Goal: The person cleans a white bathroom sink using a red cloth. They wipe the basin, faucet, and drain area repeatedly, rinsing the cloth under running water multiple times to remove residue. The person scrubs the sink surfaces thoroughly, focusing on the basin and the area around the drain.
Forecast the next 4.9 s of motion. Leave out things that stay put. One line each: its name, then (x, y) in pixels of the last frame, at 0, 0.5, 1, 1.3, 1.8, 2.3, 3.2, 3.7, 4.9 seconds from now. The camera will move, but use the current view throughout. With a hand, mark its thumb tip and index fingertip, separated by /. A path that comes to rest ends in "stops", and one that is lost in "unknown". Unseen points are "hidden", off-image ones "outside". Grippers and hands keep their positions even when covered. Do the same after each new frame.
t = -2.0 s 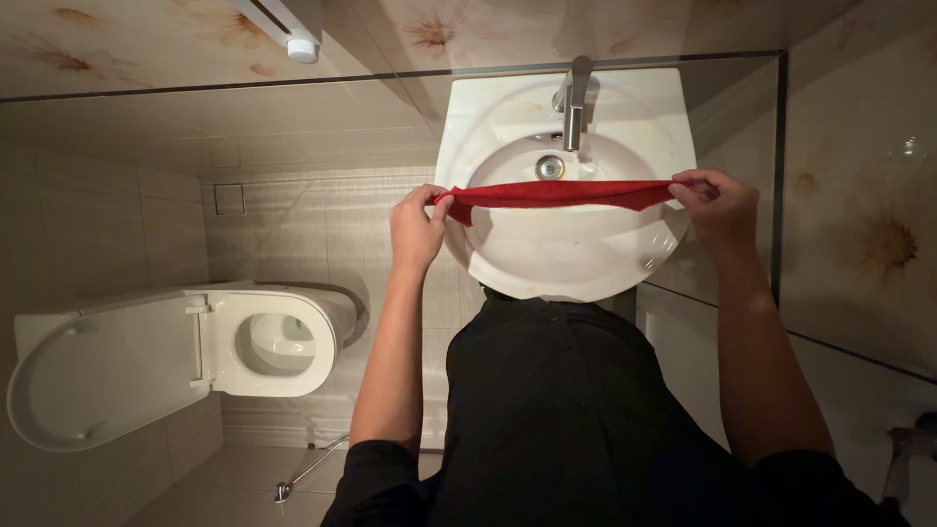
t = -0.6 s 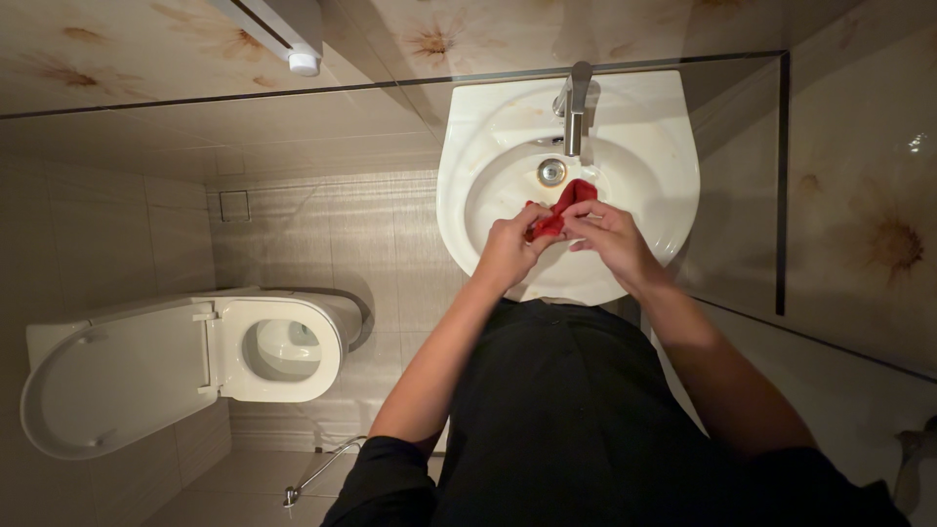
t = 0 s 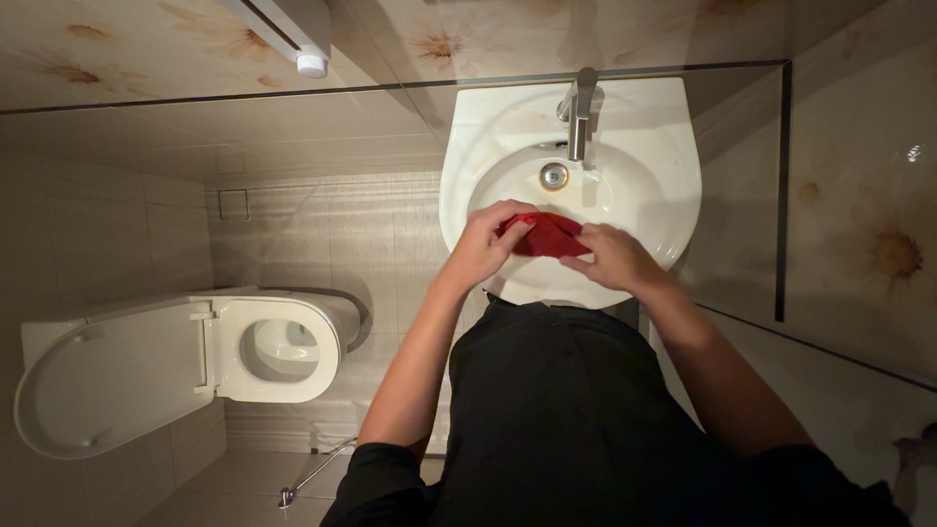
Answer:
red cloth: (546, 234) (558, 220) (560, 239) (554, 243) (557, 250) (547, 256) (562, 274) (539, 274) (552, 264)
left hand: (527, 225)/(535, 215) (514, 211)/(517, 206) (511, 211)/(514, 211) (522, 223)/(516, 210) (529, 237)/(516, 214) (535, 244)/(535, 238) (546, 274)/(546, 260) (551, 283)/(541, 257) (566, 284)/(562, 262)
right hand: (563, 261)/(570, 250) (583, 238)/(610, 215) (597, 215)/(598, 192) (578, 228)/(579, 207) (577, 248)/(585, 217) (563, 254)/(561, 234) (575, 280)/(569, 269) (557, 281)/(550, 262) (571, 278)/(569, 260)

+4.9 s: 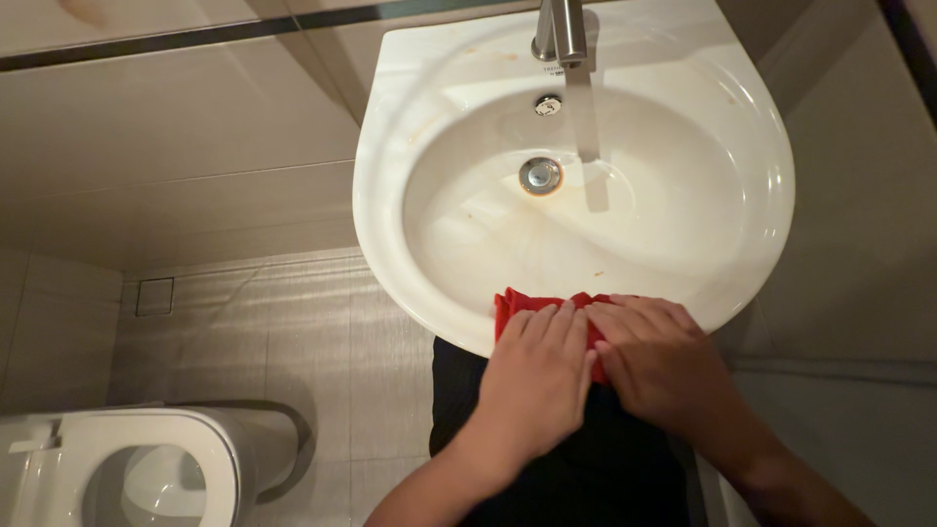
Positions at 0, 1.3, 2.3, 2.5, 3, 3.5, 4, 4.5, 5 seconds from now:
red cloth: (564, 319) (392, 167) (443, 68) (460, 79) (496, 81) (497, 97) (521, 116) (579, 111) (560, 127)
left hand: (594, 355)/(582, 314) (387, 207)/(391, 160) (451, 105)/(453, 50) (474, 137)/(473, 80) (509, 134)/(508, 60) (506, 119)/(520, 76) (509, 110)/(510, 107) (580, 161)/(585, 135) (559, 154)/(554, 135)
right hand: (602, 346)/(594, 311) (414, 237)/(400, 182) (447, 132)/(471, 62) (477, 146)/(490, 83) (519, 148)/(521, 68) (550, 152)/(540, 87) (559, 140)/(535, 93) (605, 90)/(598, 75) (571, 117)/(578, 73)

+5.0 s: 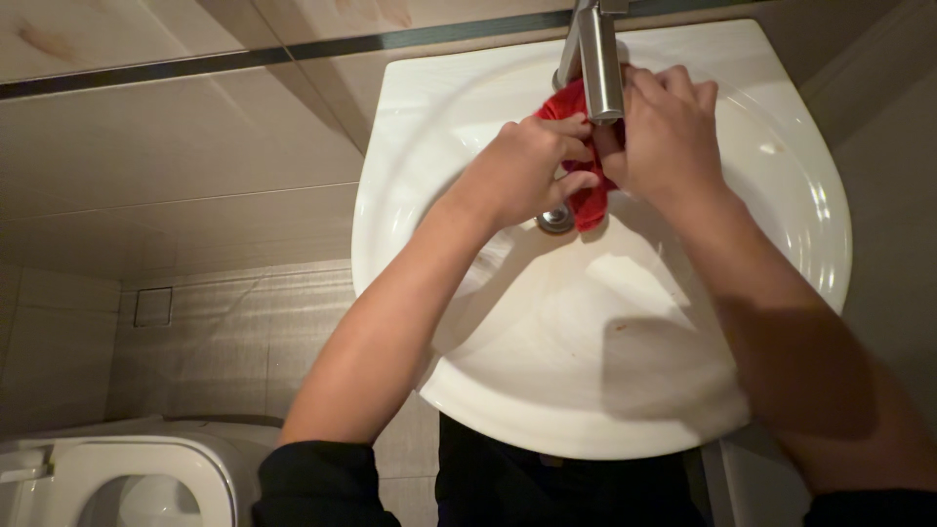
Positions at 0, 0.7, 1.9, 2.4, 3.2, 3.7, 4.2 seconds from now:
red cloth: (590, 151) (509, 146) (518, 148) (521, 148) (518, 159) (520, 160) (564, 164)
left hand: (589, 181)/(584, 161) (498, 104)/(484, 113) (506, 96)/(484, 103) (503, 98)/(485, 102) (505, 103)/(486, 109) (509, 103)/(492, 108) (508, 97)/(493, 105)
right hand: (602, 139)/(611, 94) (499, 137)/(517, 82) (511, 123)/(509, 92) (509, 126)/(520, 84) (513, 131)/(516, 96) (508, 136)/(520, 107) (562, 150)/(559, 112)

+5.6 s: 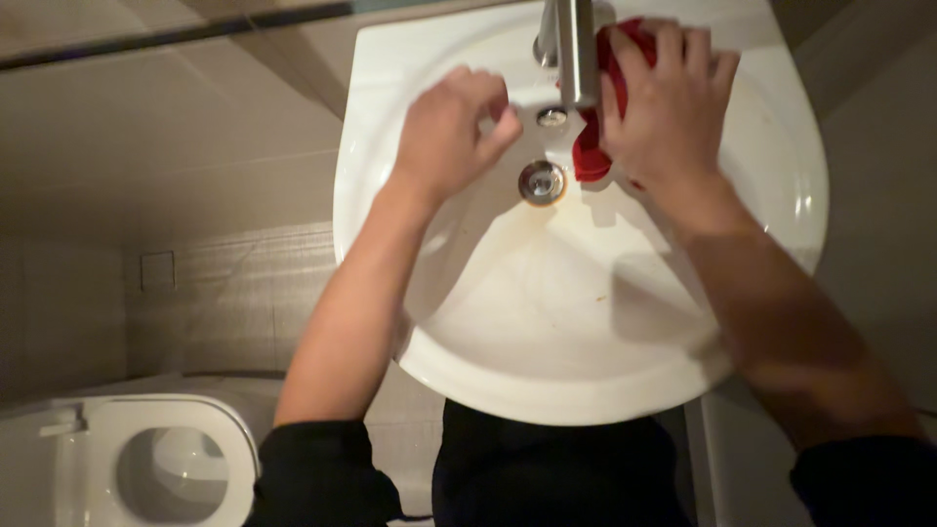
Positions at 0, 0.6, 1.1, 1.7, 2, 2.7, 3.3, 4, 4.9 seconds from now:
red cloth: (616, 100) (680, 163) (666, 163) (663, 159) (671, 161) (674, 164) (664, 164) (665, 162) (648, 140)
left hand: (512, 118)/(495, 123) (527, 188)/(516, 190) (598, 264)/(587, 266) (589, 248)/(581, 256) (590, 241)/(580, 251) (577, 234)/(567, 244) (580, 228)/(566, 240) (579, 232)/(563, 245) (577, 221)/(567, 228)
right hand: (615, 92)/(617, 48) (698, 141)/(708, 102) (675, 152)/(675, 106) (672, 141)/(673, 95) (679, 156)/(672, 111) (686, 154)/(680, 107) (675, 157)/(666, 112) (678, 151)/(665, 109) (659, 127)/(647, 88)

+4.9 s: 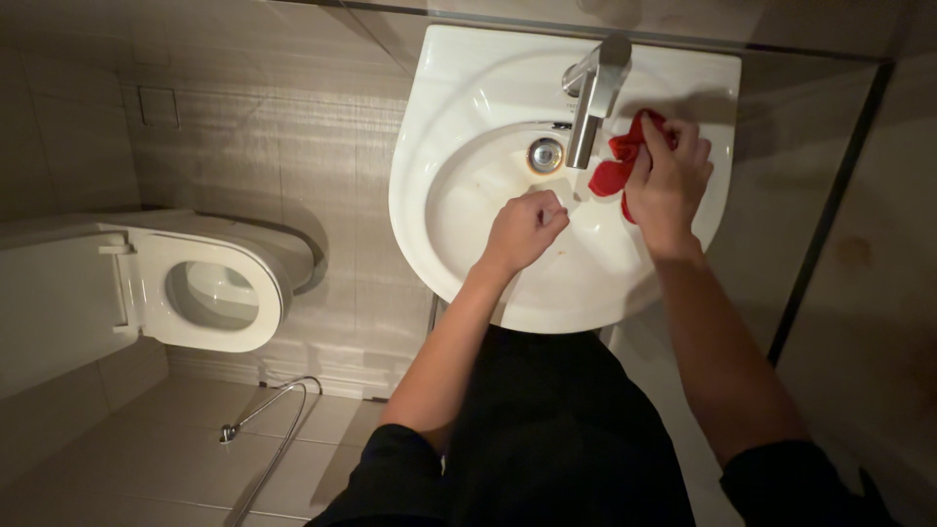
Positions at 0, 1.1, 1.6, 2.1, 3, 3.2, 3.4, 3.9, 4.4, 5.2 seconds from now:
red cloth: (630, 161) (635, 175) (634, 156) (663, 193) (661, 156) (669, 120) (669, 134) (678, 162) (661, 151) (633, 147)
left hand: (564, 218)/(557, 217) (570, 219)/(563, 220) (572, 220)/(566, 221) (577, 220)/(569, 223) (576, 220)/(565, 222) (573, 219)/(565, 218) (569, 216)/(564, 215) (584, 203)/(582, 199) (576, 208)/(574, 204) (588, 189)/(587, 183)
right hand: (640, 154)/(642, 121) (650, 166)/(654, 131) (646, 148)/(647, 107) (672, 190)/(689, 150) (674, 143)/(704, 106) (658, 118)/(686, 75) (655, 139)/(681, 98) (657, 164)/(697, 128) (656, 155)/(686, 122) (649, 121)/(648, 112)

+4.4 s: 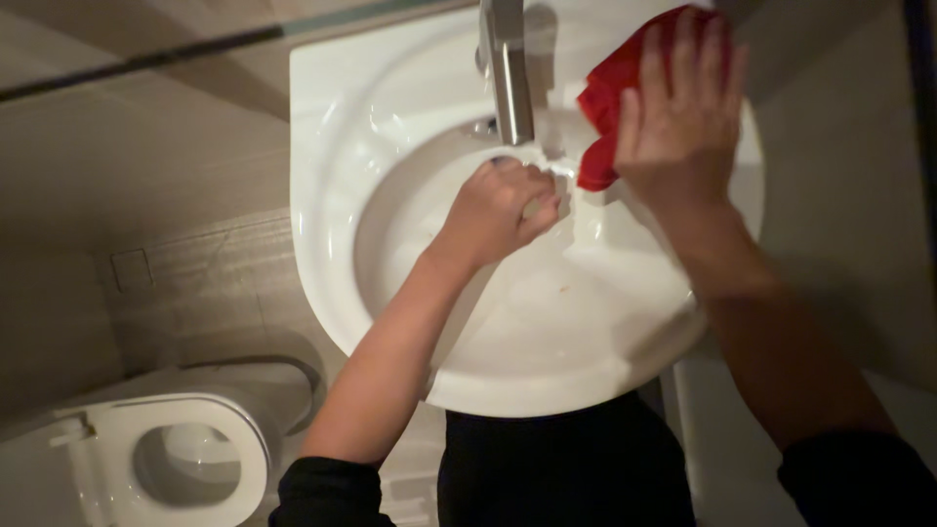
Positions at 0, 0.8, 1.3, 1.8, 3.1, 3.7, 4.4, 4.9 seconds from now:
red cloth: (641, 94) (599, 99) (648, 87) (660, 96) (705, 155) (677, 254) (693, 324) (677, 343)
left hand: (550, 206)/(545, 201) (554, 170)/(552, 163) (558, 171)/(548, 169) (561, 157)/(549, 155) (572, 169)/(560, 164) (523, 244)/(506, 245) (593, 379)/(583, 376) (591, 376)/(580, 375)
right hand: (635, 100)/(660, 40) (607, 48)/(602, 43) (662, 67)/(684, 15) (675, 82)/(710, 23) (687, 151)/(751, 73) (676, 263)/(670, 215) (683, 322)/(689, 305) (680, 332)/(680, 307)

